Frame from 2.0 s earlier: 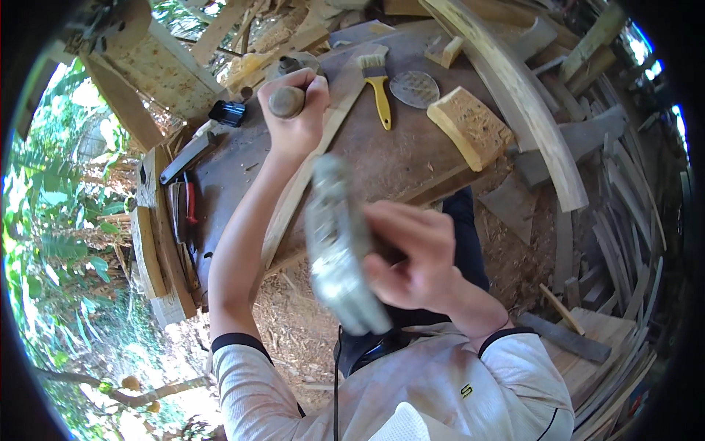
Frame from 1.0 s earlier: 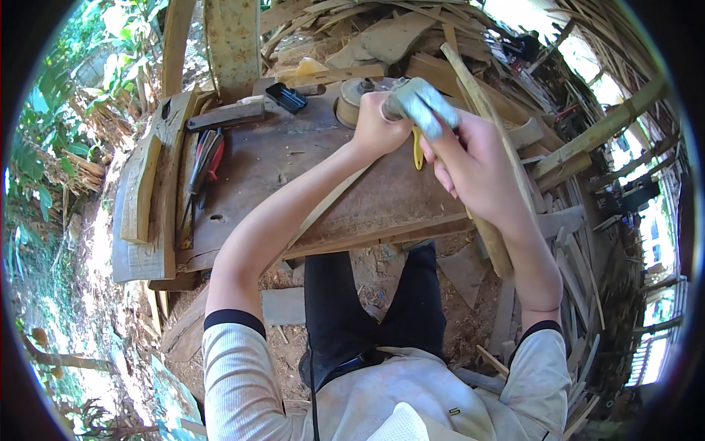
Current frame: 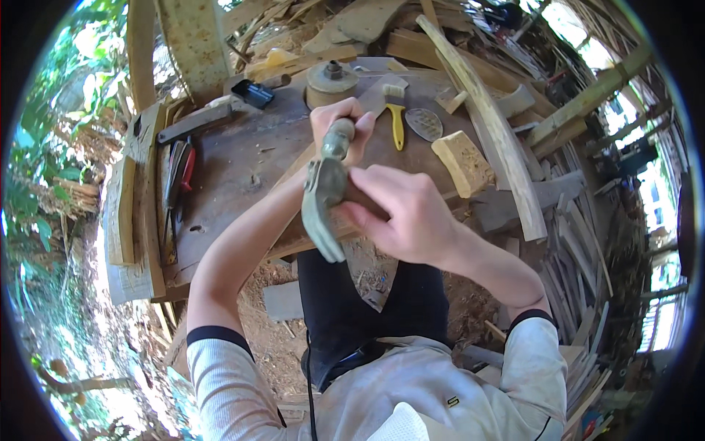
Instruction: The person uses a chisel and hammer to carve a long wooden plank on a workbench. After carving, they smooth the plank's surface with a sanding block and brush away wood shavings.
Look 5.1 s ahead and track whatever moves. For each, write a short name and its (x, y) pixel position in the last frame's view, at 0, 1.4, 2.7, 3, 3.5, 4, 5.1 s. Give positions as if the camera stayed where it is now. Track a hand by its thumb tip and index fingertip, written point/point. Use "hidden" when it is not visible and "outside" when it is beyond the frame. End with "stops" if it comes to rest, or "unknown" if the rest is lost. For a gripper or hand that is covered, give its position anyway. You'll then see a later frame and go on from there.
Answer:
claw hammer with wooden handle: (334, 193) (326, 233) (382, 268) (409, 275) (408, 273) (398, 266) (409, 257)
wood-handled chisel: (344, 123) (337, 143) (343, 148) (331, 189) (378, 204) (362, 182) (377, 175)
left hand: (368, 117)/(353, 127) (358, 142)/(350, 144) (361, 144)/(355, 147) (351, 190)/(339, 191) (400, 240)/(388, 210) (392, 201)/(371, 190) (402, 206)/(396, 190)
right hand: (341, 226)/(344, 192) (338, 263)/(343, 229) (383, 286)/(385, 251) (411, 286)/(410, 263) (410, 282)/(408, 267) (400, 273)/(396, 260) (408, 262)/(403, 251)

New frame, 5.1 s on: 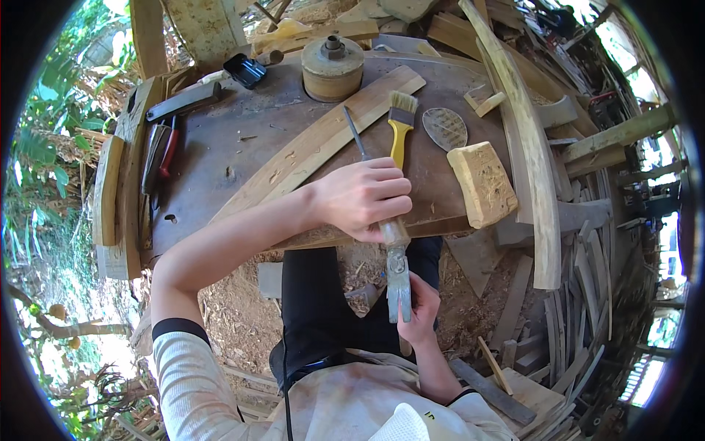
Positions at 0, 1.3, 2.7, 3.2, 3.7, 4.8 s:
claw hammer with wooden handle: (399, 281) (415, 295) (499, 333) (478, 309) (449, 306) (431, 283)
wood-handled chisel: (374, 185) (368, 187) (399, 162) (396, 176) (393, 179) (388, 181)
left hand: (398, 227)/(393, 209) (398, 231)/(378, 214) (420, 192)/(413, 178) (418, 209)/(412, 197) (414, 217)/(410, 203) (408, 217)/(404, 204)
right hand: (395, 288)/(394, 272) (397, 303)/(405, 284) (480, 353)/(466, 315) (466, 339)/(444, 276) (440, 339)/(422, 288) (431, 305)/(411, 286)

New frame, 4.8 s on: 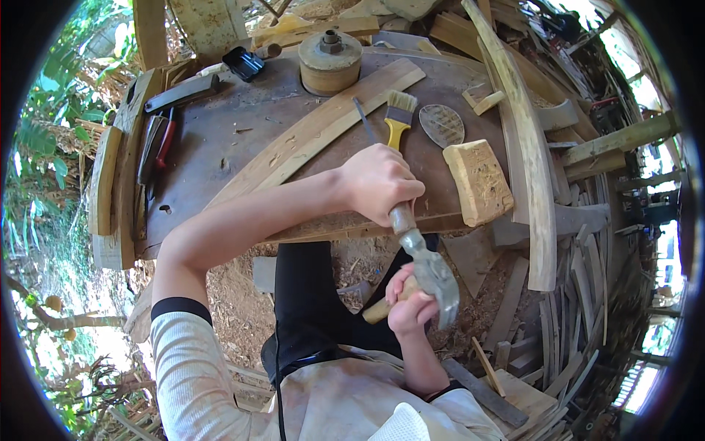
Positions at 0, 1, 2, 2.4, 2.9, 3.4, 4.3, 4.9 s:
claw hammer with wooden handle: (425, 281) (432, 302) (426, 296) (421, 282) (431, 291) (421, 272) (432, 295) (427, 300)
wood-handled chisel: (386, 176) (391, 172) (383, 172) (383, 171) (385, 171) (373, 163) (380, 177) (375, 174)
left hand: (405, 214)/(401, 200) (405, 213)/(403, 198) (402, 210)/(400, 193) (402, 211)/(398, 193) (403, 211)/(396, 194) (390, 205)/(389, 186) (385, 217)/(390, 202) (384, 216)/(386, 197)
right hand: (424, 304)/(405, 284) (423, 319)/(405, 283) (419, 331)/(400, 287) (420, 292)/(393, 277) (432, 306)/(402, 277) (426, 294)/(398, 262) (437, 319)/(404, 279) (423, 327)/(398, 284)

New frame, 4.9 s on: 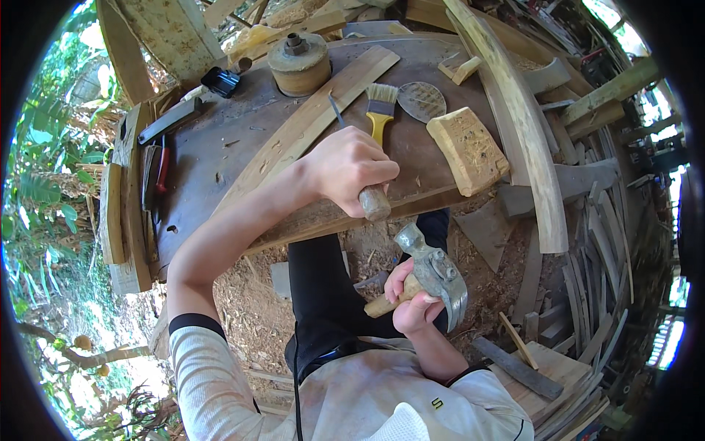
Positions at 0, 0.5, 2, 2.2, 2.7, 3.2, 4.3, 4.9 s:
claw hammer with wooden handle: (430, 277) (403, 265) (414, 270) (414, 270) (419, 323) (407, 318) (409, 303) (414, 305)
left hand: (374, 200)/(371, 181) (367, 203)/(361, 180) (370, 212)/(369, 191) (372, 214)/(372, 196) (370, 218)/(365, 187) (368, 220)/(367, 191) (364, 201)/(364, 177) (364, 201)/(365, 178)
right hand: (427, 304)/(400, 266) (384, 287)/(387, 277) (395, 283)/(390, 247) (396, 285)/(389, 250) (385, 324)/(399, 289) (373, 329)/(393, 291) (380, 314)/(389, 278) (385, 289)/(383, 272)

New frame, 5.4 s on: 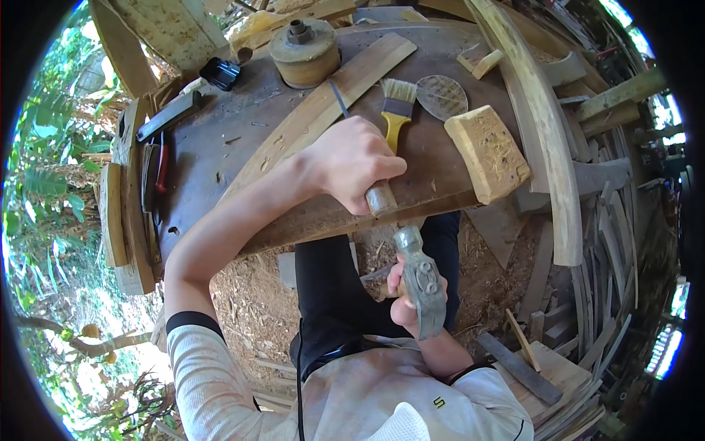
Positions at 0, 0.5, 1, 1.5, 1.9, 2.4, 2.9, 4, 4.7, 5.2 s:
claw hammer with wooden handle: (421, 282) (429, 295) (411, 271) (411, 275) (417, 280) (423, 296) (407, 270) (399, 263) (425, 316) (407, 287)
left hand: (368, 198)/(371, 175) (370, 212)/(375, 184) (372, 206)/(374, 181) (369, 195)/(372, 169) (375, 212)/(374, 187) (375, 207)/(373, 182) (373, 194)/(371, 167) (372, 201)/(371, 174) (376, 210)/(373, 185) (373, 197)/(374, 172)
right hand: (403, 300)/(394, 258) (397, 307)/(403, 275) (397, 292)/(394, 265) (392, 282)/(395, 250) (400, 297)/(400, 255) (403, 295)/(399, 267) (377, 281)/(386, 259) (385, 281)/(390, 264) (392, 313)/(404, 281) (383, 280)/(390, 254)

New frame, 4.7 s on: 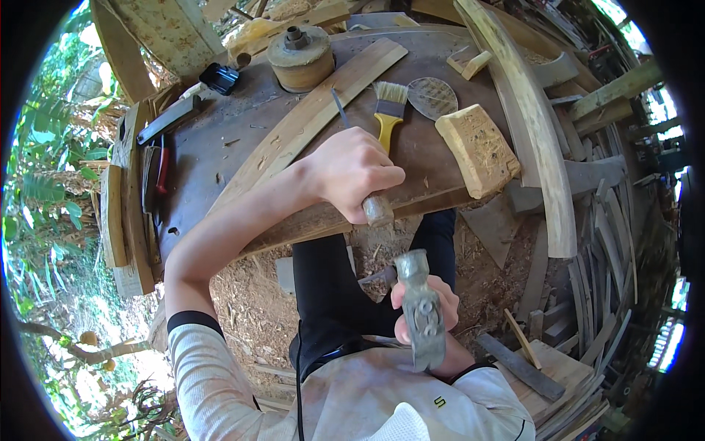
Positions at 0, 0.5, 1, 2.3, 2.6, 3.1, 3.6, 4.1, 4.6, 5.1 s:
claw hammer with wooden handle: (422, 310) (404, 282) (402, 281) (464, 292) (511, 331) (471, 333) (448, 314) (432, 288) (443, 308) (456, 311)
wood-handled chisel: (360, 164) (357, 153) (342, 162) (361, 181) (359, 176) (356, 169) (361, 177) (358, 178) (365, 179) (371, 176)
left hand: (371, 208)/(368, 182) (368, 195)/(369, 171) (371, 194)/(358, 183) (397, 204)/(382, 197) (396, 192)/(384, 187) (398, 193)/(382, 185) (398, 211)/(384, 202) (398, 211)/(380, 202) (403, 211)/(386, 200) (397, 209)/(384, 197)
right hand: (389, 307)/(400, 276) (380, 275)/(385, 250) (386, 294)/(386, 280) (453, 303)/(435, 278) (506, 382)/(489, 312) (451, 364)/(452, 265) (431, 338)/(426, 282) (422, 311)/(416, 293) (429, 322)/(413, 299) (446, 334)/(425, 286)

